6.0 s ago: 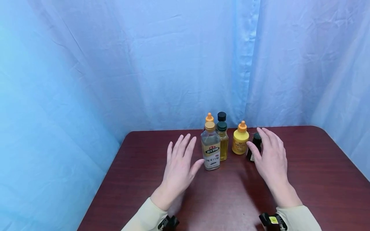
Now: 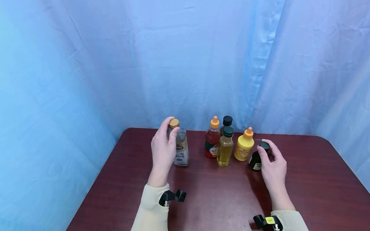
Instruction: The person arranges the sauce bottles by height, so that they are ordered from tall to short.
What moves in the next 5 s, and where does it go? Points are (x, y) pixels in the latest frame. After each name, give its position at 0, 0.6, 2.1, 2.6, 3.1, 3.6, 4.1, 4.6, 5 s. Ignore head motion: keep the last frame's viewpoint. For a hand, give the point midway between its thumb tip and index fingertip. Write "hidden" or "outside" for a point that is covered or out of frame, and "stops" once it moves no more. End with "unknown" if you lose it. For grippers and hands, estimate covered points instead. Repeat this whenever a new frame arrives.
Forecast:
clear vinegar bottle with gold cap: (179, 145) (164, 144) (157, 140) stops
left hand: (181, 123) (162, 121) (153, 118) (153, 117) (153, 117) (150, 116) (172, 115) (195, 118) (207, 121)

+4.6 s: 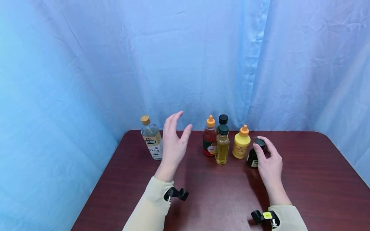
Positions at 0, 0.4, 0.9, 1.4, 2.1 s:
left hand: (190, 118) (202, 120) (209, 122) (213, 121) (215, 122)

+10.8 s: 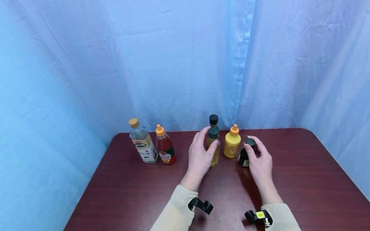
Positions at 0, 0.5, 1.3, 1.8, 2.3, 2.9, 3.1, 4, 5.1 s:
olive oil bottle with green cap: (213, 149) (213, 150) (205, 149) (191, 145) (185, 145) (183, 144) (183, 144) (182, 145) (184, 140)
left hand: (217, 133) (218, 135) (207, 132) (192, 129) (186, 129) (186, 131) (185, 131) (184, 131) (193, 126)

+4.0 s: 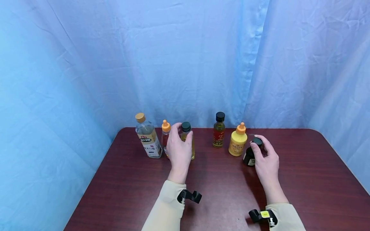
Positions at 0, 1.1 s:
left hand: (190, 128) (200, 124)

